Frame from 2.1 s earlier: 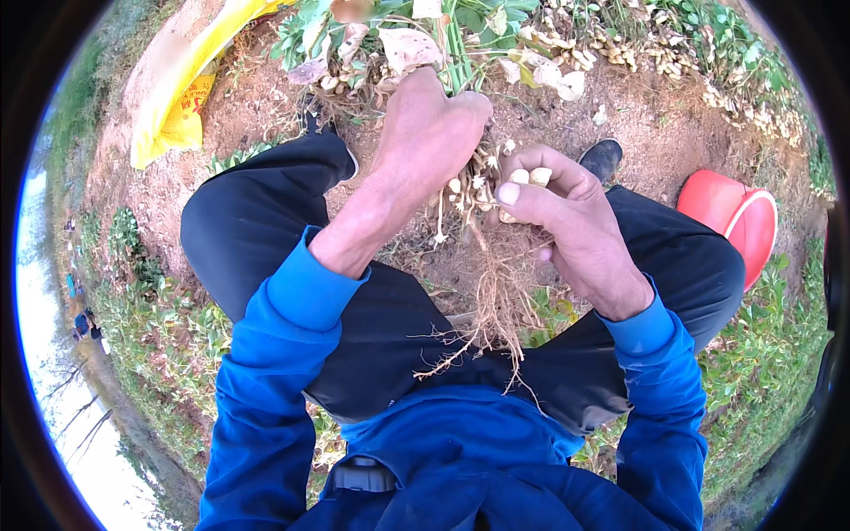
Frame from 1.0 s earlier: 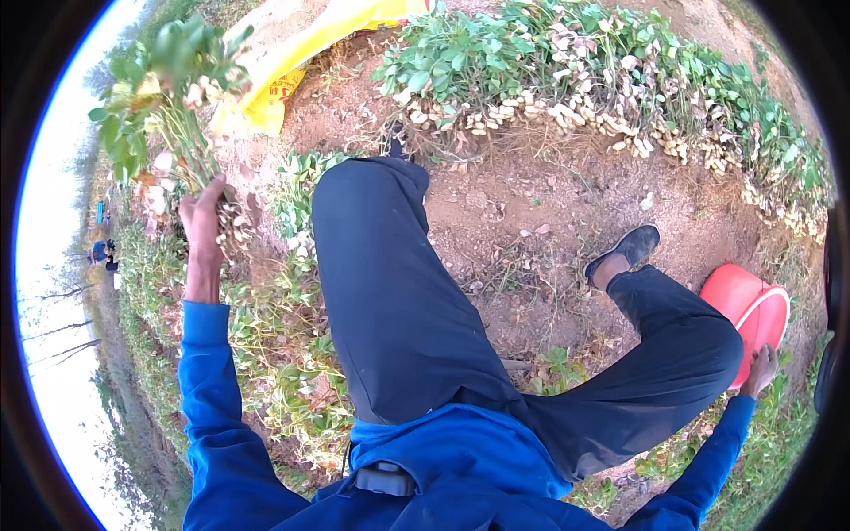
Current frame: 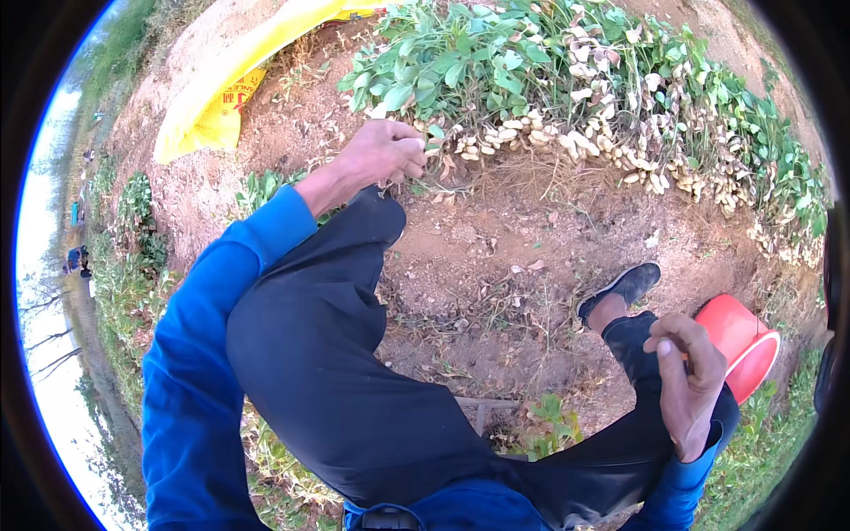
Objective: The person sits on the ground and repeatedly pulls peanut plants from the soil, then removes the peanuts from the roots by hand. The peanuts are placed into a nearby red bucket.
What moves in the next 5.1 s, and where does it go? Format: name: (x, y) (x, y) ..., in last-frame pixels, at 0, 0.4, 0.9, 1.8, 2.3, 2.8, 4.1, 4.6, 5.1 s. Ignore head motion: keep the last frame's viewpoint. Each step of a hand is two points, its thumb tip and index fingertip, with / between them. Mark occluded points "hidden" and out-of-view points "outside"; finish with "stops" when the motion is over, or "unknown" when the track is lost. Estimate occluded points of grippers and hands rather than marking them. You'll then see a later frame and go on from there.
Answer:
leafy peanut plant with roots: (422, 96) (432, 91) (420, 84) (617, 190) (614, 187) (606, 203) (580, 210) (584, 201) (562, 209)
handful of peanut pods: hidden hidden hidden hidden hidden hidden (615, 330) (629, 359) (590, 342)
left hand: (416, 149)/(417, 155) (466, 104)/(441, 114) (408, 70)/(418, 78) (661, 220)/(651, 208) (666, 199)/(655, 188) (670, 215)/(647, 193) (615, 232)/(605, 210) (624, 193)/(607, 197) (599, 220)/(591, 208)
right hand: (667, 341)/(669, 325) (615, 398)/(619, 370) (627, 380)/(637, 356) (645, 316)/(657, 288) (624, 348)/(645, 299) (620, 333)/(636, 317) (608, 342)/(596, 328) (597, 363)/(610, 332) (565, 349)/(581, 327)

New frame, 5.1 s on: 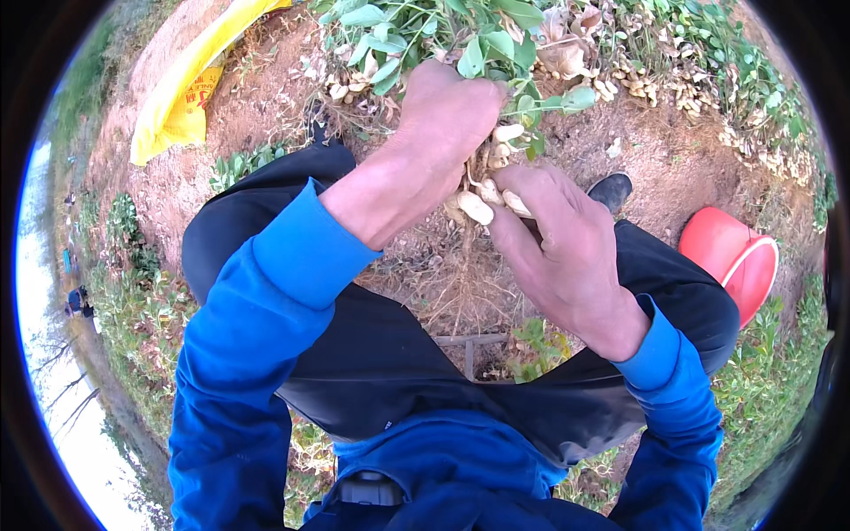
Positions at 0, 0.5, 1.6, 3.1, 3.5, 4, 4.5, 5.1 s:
leafy peanut plant with roots: (467, 93) (460, 82) (482, 94) (485, 66) (491, 76) (465, 82) (436, 94) (439, 106)
handful of peanut pods: (518, 204) (525, 250) (529, 202) hidden hidden hidden hidden hidden
left hand: (504, 93)/(501, 91) (471, 52)/(478, 69) (498, 88)/(488, 92) (473, 13)/(521, 25) (496, 27)/(528, 46) (443, 38)/(480, 43) outside/(477, 28) (400, 30)/(454, 43)
right hand: (492, 215)/(502, 188) (522, 242)/(545, 275) (478, 206)/(508, 195) (764, 272)/(773, 247) (562, 167)/(570, 118) (562, 178)/(581, 162) (567, 174)/(541, 168) (494, 210)/(507, 136)

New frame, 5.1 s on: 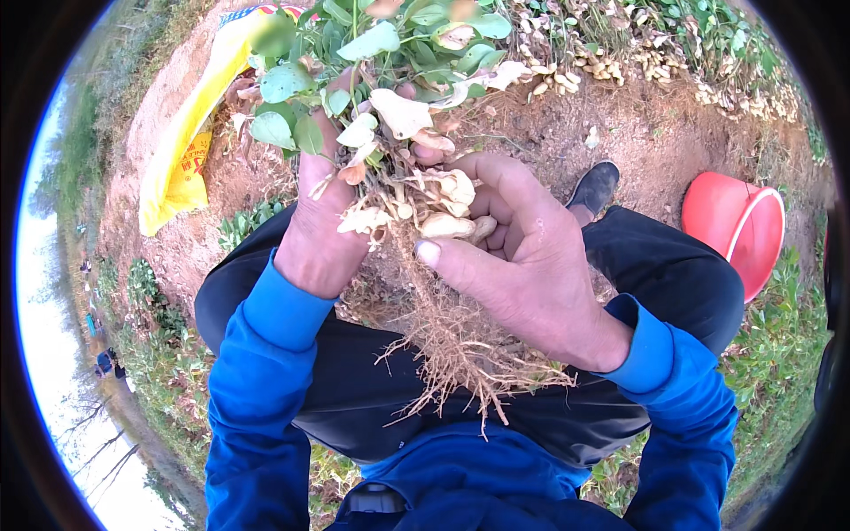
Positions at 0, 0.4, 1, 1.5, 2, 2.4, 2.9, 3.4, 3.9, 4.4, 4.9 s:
leafy peanut plant with roots: (385, 153) (390, 160) (394, 169) (391, 174) (380, 171) (390, 173) (338, 166) (376, 179) (430, 165) (454, 213) (443, 215)
handful of peanut pods: (475, 228) (497, 230) (500, 243) (545, 174) (498, 230) (500, 236) (523, 253) (480, 261) (504, 248) (488, 261) (474, 271)
left hand: (330, 95)/(388, 88) (336, 96)/(402, 71) (346, 104)/(405, 92) (357, 120)/(412, 99) (352, 124)/(390, 80) (352, 122)/(393, 100) (307, 99)/(371, 85) (337, 124)/(377, 91) (393, 131)/(443, 146) (439, 197)/(455, 204) (442, 202)/(460, 216)
right hand: (433, 246)/(438, 172) (457, 238)/(451, 200) (460, 244)/(443, 216) (520, 182)/(513, 168) (479, 243)/(450, 191) (459, 248)/(457, 229) (481, 269)/(469, 277) (420, 279)/(412, 267) (467, 254)/(482, 244) (463, 267)/(487, 265) (459, 276)/(481, 270)

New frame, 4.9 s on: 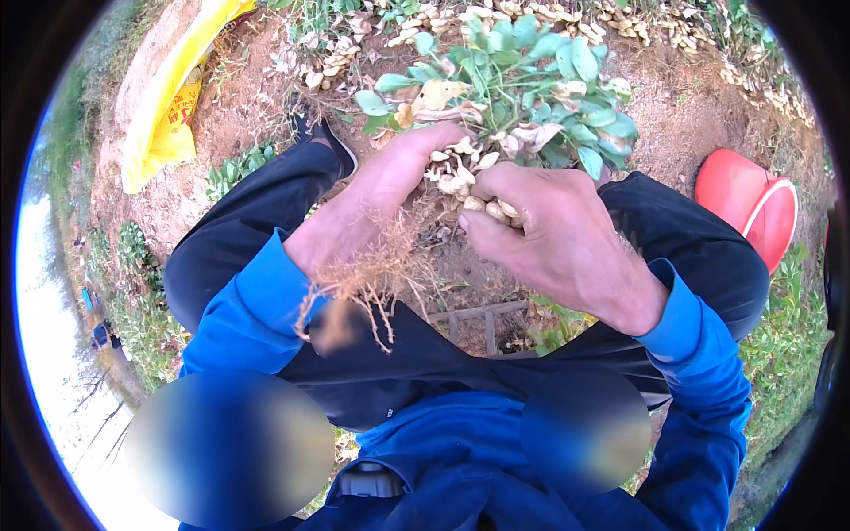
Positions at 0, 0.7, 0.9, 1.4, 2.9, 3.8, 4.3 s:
leafy peanut plant with roots: (458, 146) (415, 117) (426, 118) (422, 106) hidden hidden hidden
leafy peanut plant with roots: (325, 40) (325, 40) (325, 40) (325, 40) (325, 40) (330, 38) (258, 11)
handful of peanut pods: (497, 210) (518, 195) (510, 174) (499, 209) hidden hidden hidden
left hand: (458, 130)/(478, 148) (387, 88)/(446, 98) (399, 93)/(459, 104) (411, 111)/(453, 121) (314, 285)/(316, 288) (337, 41)/(315, 60) (233, 12)/(246, 20)
right hand: (479, 215)/(504, 210) (501, 169)/(471, 153) (463, 188)/(459, 173) (465, 224)/(485, 213) (818, 226)/(818, 209) (650, 150)/(633, 130) (659, 165)/(654, 144)

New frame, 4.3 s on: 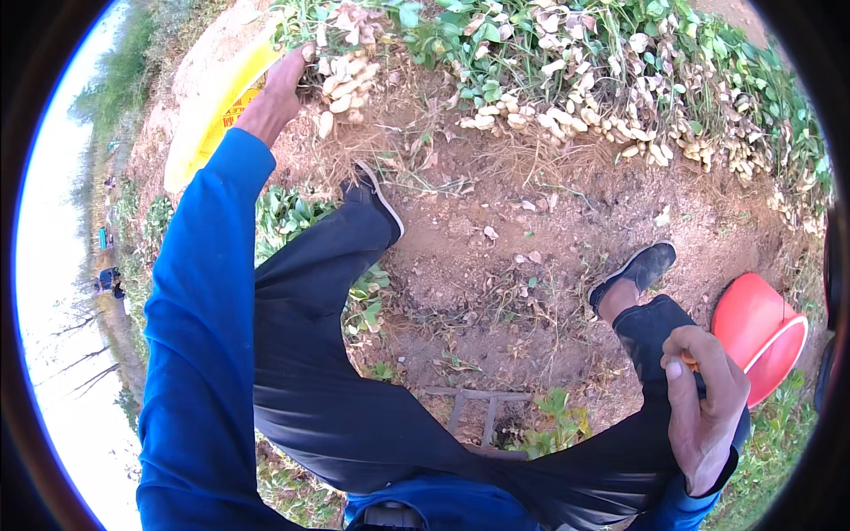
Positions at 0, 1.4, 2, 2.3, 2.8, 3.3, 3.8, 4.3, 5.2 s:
leafy peanut plant with roots: (335, 53) (290, 127) (269, 141) (410, 214) (528, 202) (586, 245) (601, 260) (556, 251) (560, 309)
left hand: (309, 43)/(321, 55) (164, 143)/(244, 91) (208, 79)/(263, 54) (286, 92)/(378, 82) (429, 99)/(543, 114) (604, 200)/(635, 195) (603, 196)/(643, 245) (588, 232)/(608, 236) (581, 258)/(593, 249)
right hand: (677, 360)/(681, 342) (529, 343)/(541, 344) (472, 400)/(472, 392) (526, 373)/(531, 359) (602, 359)/(629, 324) (593, 354)/(645, 295) (591, 346)/(647, 288) (579, 351)/(611, 314) (617, 324)/(631, 283)

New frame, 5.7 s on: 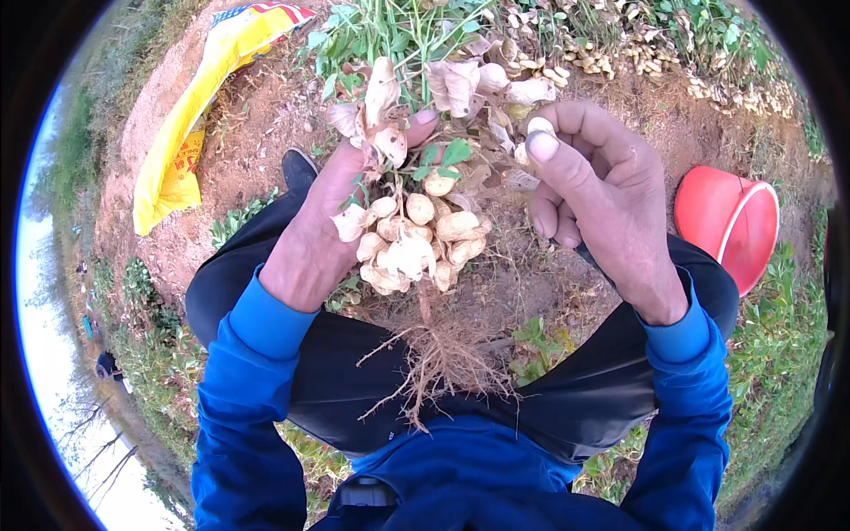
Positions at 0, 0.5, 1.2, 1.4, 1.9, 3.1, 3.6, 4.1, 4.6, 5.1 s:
leafy peanut plant with roots: (409, 159) (425, 171) (436, 187) (437, 189) (442, 214) (443, 209) (453, 221) (402, 199) (423, 196) (422, 191)
handful of peanut pods: (534, 139) (499, 200) (503, 224) (501, 219) (494, 203) (502, 217) (512, 211) (520, 225) (492, 275) (495, 292)
left hand: (381, 121)/(434, 110) (436, 136)/(457, 141) (443, 162)/(461, 158) (447, 158)/(471, 161) (440, 167)/(488, 184) (467, 198)/(481, 180) (452, 199)/(483, 196) (411, 151)/(429, 162) (428, 161)/(441, 155) (454, 205)/(459, 180)
right hand: (541, 137)/(531, 137) (457, 228)/(455, 178) (461, 229)/(463, 197) (462, 217)/(456, 193) (480, 209)/(468, 198) (472, 236)/(467, 220) (505, 209)/(497, 198) (505, 238)/(481, 203) (454, 278)/(449, 236) (456, 292)/(450, 260)

